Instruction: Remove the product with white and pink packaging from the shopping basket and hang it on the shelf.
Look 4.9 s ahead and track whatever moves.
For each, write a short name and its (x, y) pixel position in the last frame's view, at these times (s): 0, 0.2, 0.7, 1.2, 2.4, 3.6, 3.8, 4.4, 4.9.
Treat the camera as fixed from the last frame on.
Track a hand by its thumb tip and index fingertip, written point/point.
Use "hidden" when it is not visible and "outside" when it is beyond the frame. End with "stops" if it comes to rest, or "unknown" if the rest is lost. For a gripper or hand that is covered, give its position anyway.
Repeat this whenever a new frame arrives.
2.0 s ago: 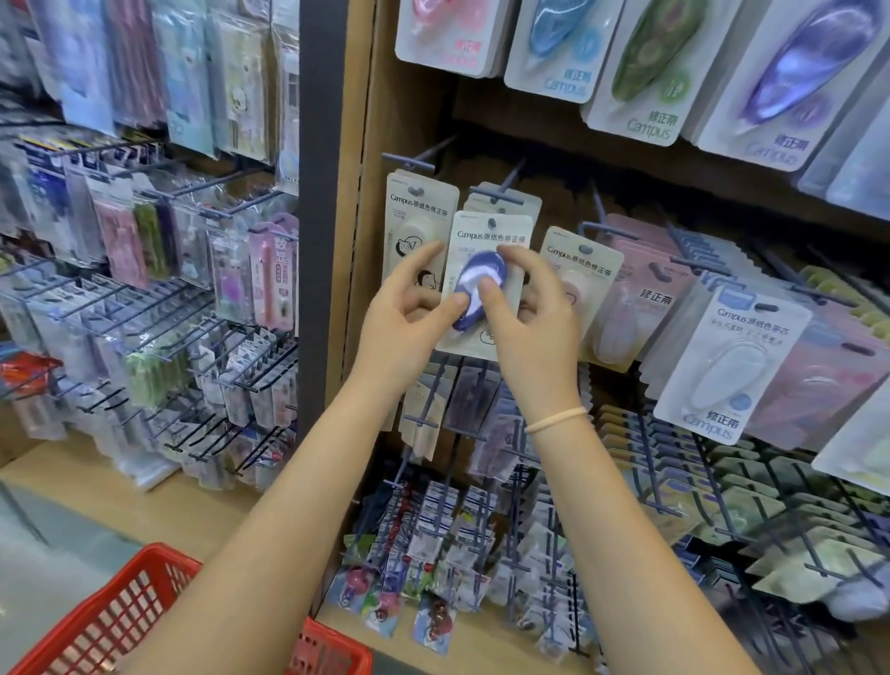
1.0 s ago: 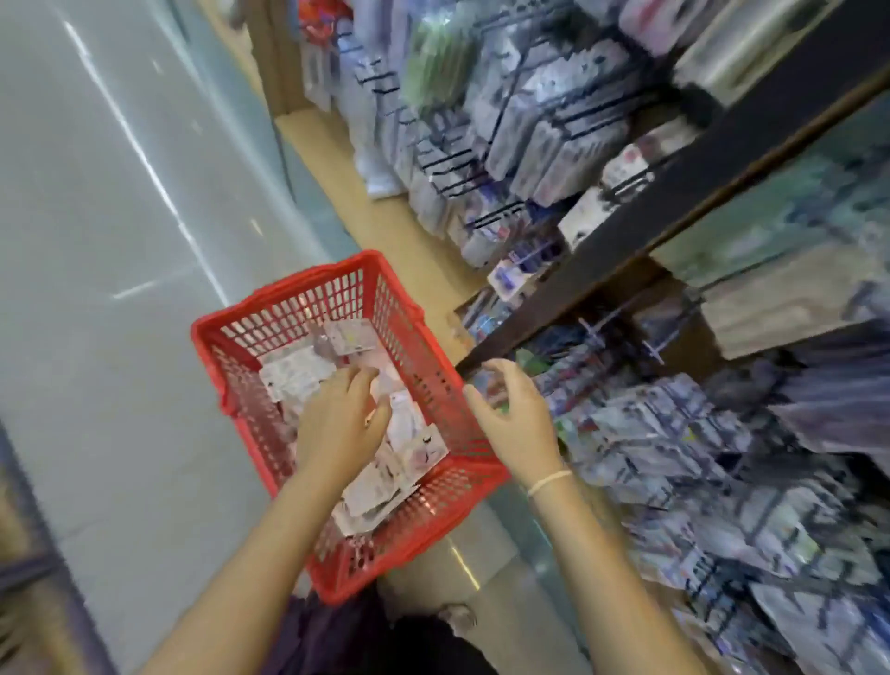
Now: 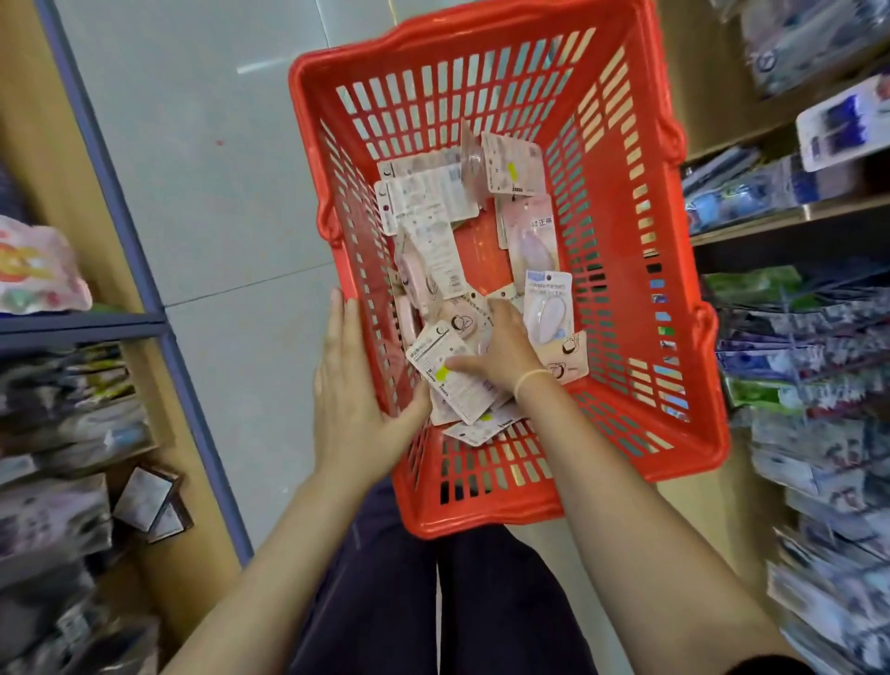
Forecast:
white cartoon pack with pink tape: hidden hidden hidden hidden hidden (510, 305) (498, 305) (509, 268) (503, 271)
white and blue correction tape pack: (548, 309) (548, 309) (548, 309) (548, 309) (548, 309) (501, 271) (497, 262) (523, 225) (493, 228)
pink and yellow correction tape pack: (534, 239) (534, 239) (534, 239) (534, 239) (534, 239) (534, 239) (534, 239) (529, 231) (524, 224)
white cartoon pack with pink tape: (466, 320) (462, 319) (467, 328) (519, 304) (486, 333) (466, 333) (456, 324) (448, 261) (459, 265)
white cartoon pack with white tape: (453, 370) (454, 371) (455, 381) (476, 346) hidden hidden hidden hidden hidden
left hand: (424, 375)/(346, 296) (421, 379)/(348, 297) (419, 379)/(350, 303) (430, 366)/(385, 304) (506, 330)/(487, 318) (477, 324)/(452, 317) (467, 313)/(435, 310) (462, 254)/(415, 248) (483, 269)/(398, 245)
right hand: (447, 364)/(484, 310) (439, 364)/(477, 282) (456, 353)/(481, 327) (500, 331)/(516, 297) (528, 323)/(563, 312) (501, 320)/(533, 314) (501, 308)/(534, 261) (506, 261)/(524, 261) (474, 265)/(512, 251)

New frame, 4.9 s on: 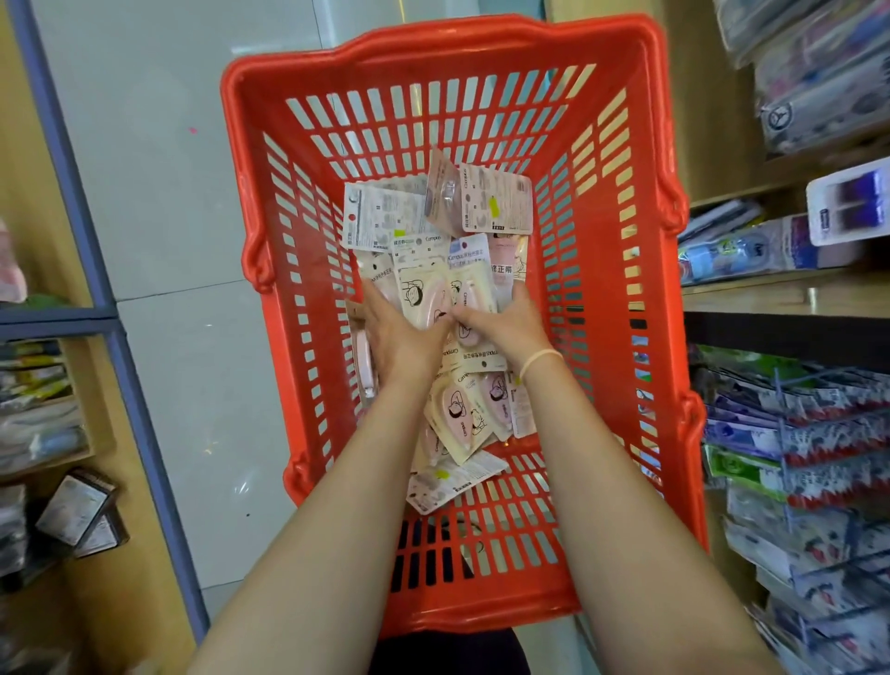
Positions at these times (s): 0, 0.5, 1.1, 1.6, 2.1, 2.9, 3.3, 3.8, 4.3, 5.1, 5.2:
white cartoon pack with pink tape: (476, 315) (486, 334) (645, 580) hidden hidden hidden hidden hidden hidden hidden hidden
white and blue correction tape pack: (470, 264) (479, 265) (597, 307) hidden hidden hidden hidden hidden hidden hidden hidden
pink and yellow correction tape pack: (503, 264) (516, 274) (702, 348) hidden hidden hidden hidden hidden hidden hidden hidden
white cartoon pack with pink tape: (427, 303) (424, 330) (460, 461) hidden hidden hidden hidden hidden hidden hidden hidden
left hand: (453, 311)/(361, 275) (459, 319)/(398, 299) (503, 509)/(473, 379) unknown
right hand: (443, 308)/(488, 291) (468, 322)/(491, 302) (607, 504)/(607, 428) unknown

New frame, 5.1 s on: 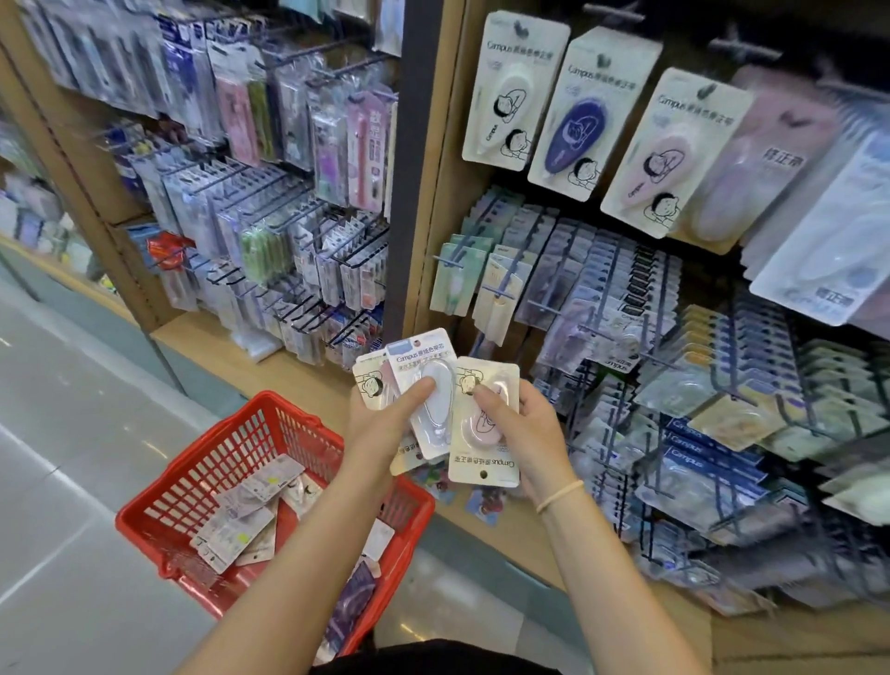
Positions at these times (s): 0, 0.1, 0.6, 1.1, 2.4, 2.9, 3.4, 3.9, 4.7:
white cartoon pack with pink tape: (484, 422) (494, 416) (601, 360) (620, 279) (691, 192) (682, 173) (672, 160) (669, 150) (669, 150)
white and blue correction tape pack: (427, 392) (437, 384) (531, 318) (524, 255) (565, 240) (550, 234) (545, 250) (577, 256) (620, 281)
pink and yellow correction tape pack: (463, 330) (477, 322) (555, 276) (541, 200) (614, 301) (603, 291) (597, 303) (606, 229) (573, 341)
white cartoon pack with pink tape: (377, 390) (385, 380) (464, 304) (441, 248) (477, 230) (466, 230) (467, 239) (486, 264) (516, 303)
left hand: (434, 384)/(400, 368) (441, 380)/(409, 358) (538, 331)/(507, 288) (542, 255)/(485, 222) (574, 236)/(520, 205) (560, 234)/(507, 205) (549, 253)/(513, 220) (579, 257)/(541, 228) (591, 304)/(555, 269)
right hand: (474, 391)/(475, 383) (484, 387)/(486, 377) (602, 321)/(602, 321) (653, 229)/(620, 228) (702, 203)/(717, 201) (691, 181)/(707, 187) (669, 179)/(702, 203) (574, 281)/(596, 265) (629, 298)/(639, 303)

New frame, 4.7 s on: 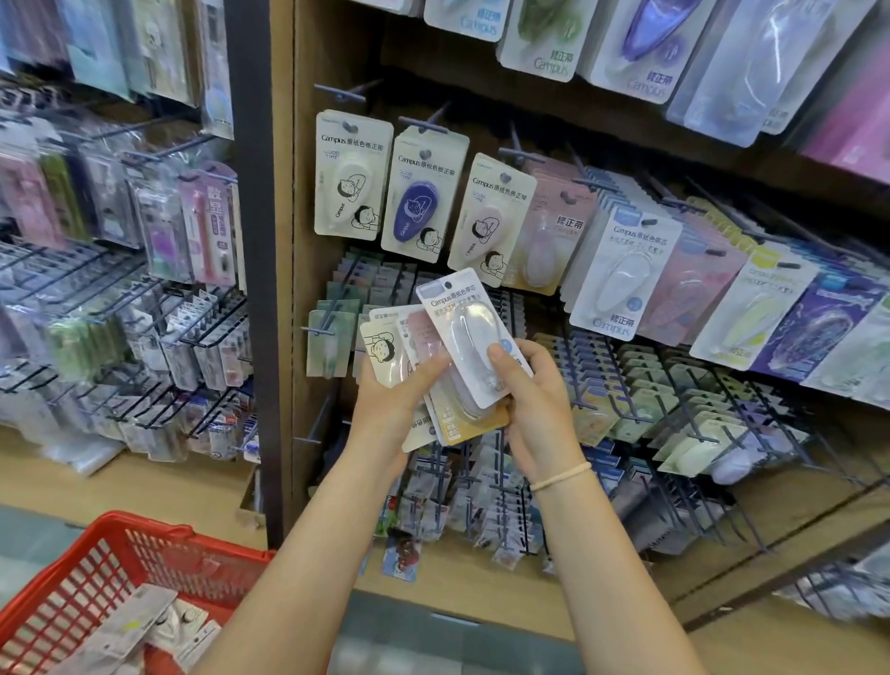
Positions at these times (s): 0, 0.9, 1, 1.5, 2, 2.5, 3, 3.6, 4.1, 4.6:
white and blue correction tape pack: (473, 338) (697, 293) (691, 287) (660, 281) (628, 261) stops
pink and yellow correction tape pack: (448, 390) (601, 347) (599, 349) (576, 355) (555, 352) (577, 355) (568, 356) (578, 259) (560, 248) (564, 241)
white cartoon pack with pink tape: (391, 365) (514, 330) (512, 330) (494, 335) (479, 333) (499, 333) (490, 332) (421, 326) (418, 315) (432, 335)
left hand: (455, 356)/(420, 327) (582, 338)/(549, 296) (579, 337)/(545, 295) (558, 345)/(532, 307) (540, 344)/(521, 311) (572, 353)/(545, 316) (554, 345)/(536, 314) (477, 322)/(465, 295) (475, 316)/(463, 290) (489, 336)/(475, 305)
right hand: (485, 345)/(494, 347) (660, 319)/(707, 288) (653, 308)/(697, 278) (638, 299)/(682, 263) (607, 284)/(639, 244) (570, 340)/(573, 332) (542, 367)/(565, 327) (571, 260)/(597, 234) (552, 262)/(554, 280) (486, 351)/(499, 342)

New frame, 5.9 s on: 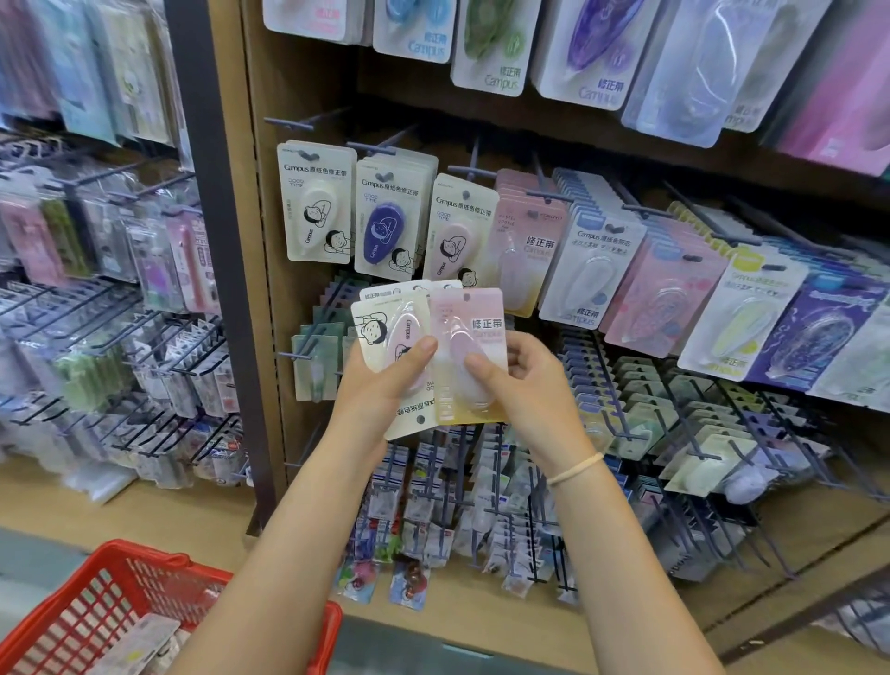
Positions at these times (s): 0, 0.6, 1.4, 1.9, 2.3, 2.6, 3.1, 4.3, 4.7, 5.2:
pink and yellow correction tape pack: (469, 356) (526, 271) (521, 258) stops
white cartoon pack with pink tape: (398, 362) (419, 350) (420, 370) (439, 376) (436, 396) (459, 367) (462, 370) (454, 266) (464, 255) (455, 238)
white cartoon pack with white tape: hidden (462, 321) (457, 329) (425, 303) (403, 346) (392, 348) (399, 361) (371, 320) stops
white cartoon pack with pink tape: hidden hidden hidden hidden (417, 315) (388, 310) (400, 303) (390, 384) (393, 381) (380, 392)
left hand: (441, 344)/(423, 315) (430, 328)/(425, 305) (437, 346)/(423, 321) (423, 346)/(436, 327) (428, 366)/(425, 337) (431, 380)/(402, 329) (434, 378)/(408, 328) (386, 330)/(365, 291) (386, 327)/(365, 287) (383, 330)/(368, 296)
right hand: (464, 357)/(479, 336) (526, 273)/(545, 260) (470, 353)/(477, 354) (442, 371)/(471, 327) (442, 387)/(474, 342) (475, 354)/(508, 349) (455, 364)/(473, 333) (450, 277)/(458, 281) (455, 262)/(465, 268) (441, 311)/(442, 343)

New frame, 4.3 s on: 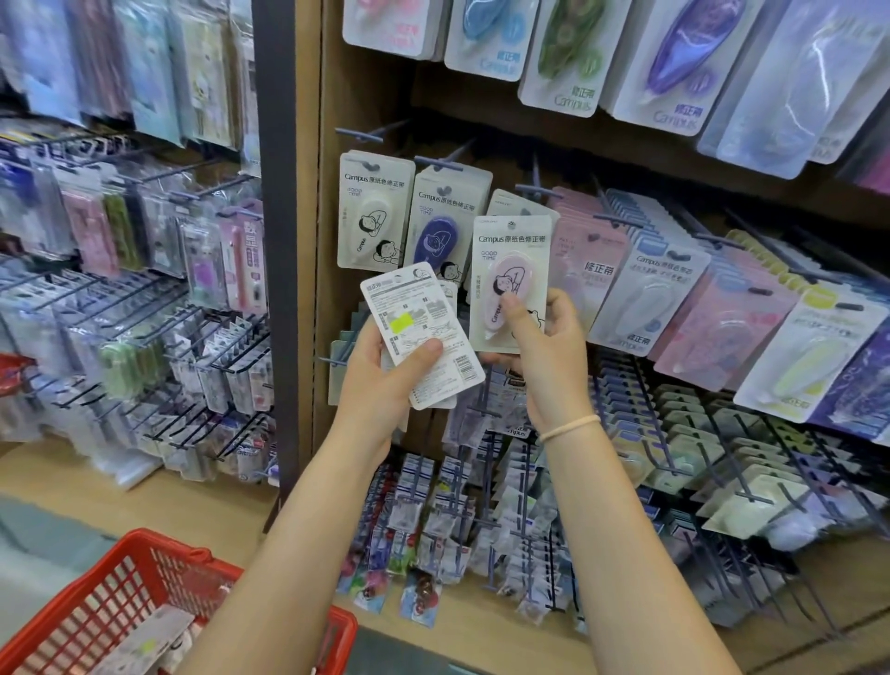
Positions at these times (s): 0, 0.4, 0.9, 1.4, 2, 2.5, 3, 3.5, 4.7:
white cartoon pack with pink tape: (509, 284) (521, 274) (512, 256) stops
white cartoon pack with white tape: (423, 334) (424, 331) (423, 336) (490, 344) (459, 352) (406, 250) (368, 224) (369, 208) (369, 208)
white cartoon pack with pink tape: (437, 399) (440, 397) (427, 408) (419, 355) (418, 392) (320, 329) (295, 315) (317, 301) (415, 277)
left hand: (437, 345)/(417, 304) (438, 342)/(418, 300) (435, 345)/(421, 310) (445, 351)/(418, 297) (457, 371)/(434, 314) (324, 327)/(316, 301) (293, 314)/(283, 288) (311, 305)/(309, 281) (413, 307)/(420, 288)
right hand: (505, 296)/(512, 300) (511, 280)/(520, 287) (491, 328)/(488, 360) (491, 350)/(504, 353) (486, 353)/(495, 333) (414, 252)/(423, 239) (373, 217)/(387, 209) (385, 272)/(392, 280) (443, 305)/(436, 277)

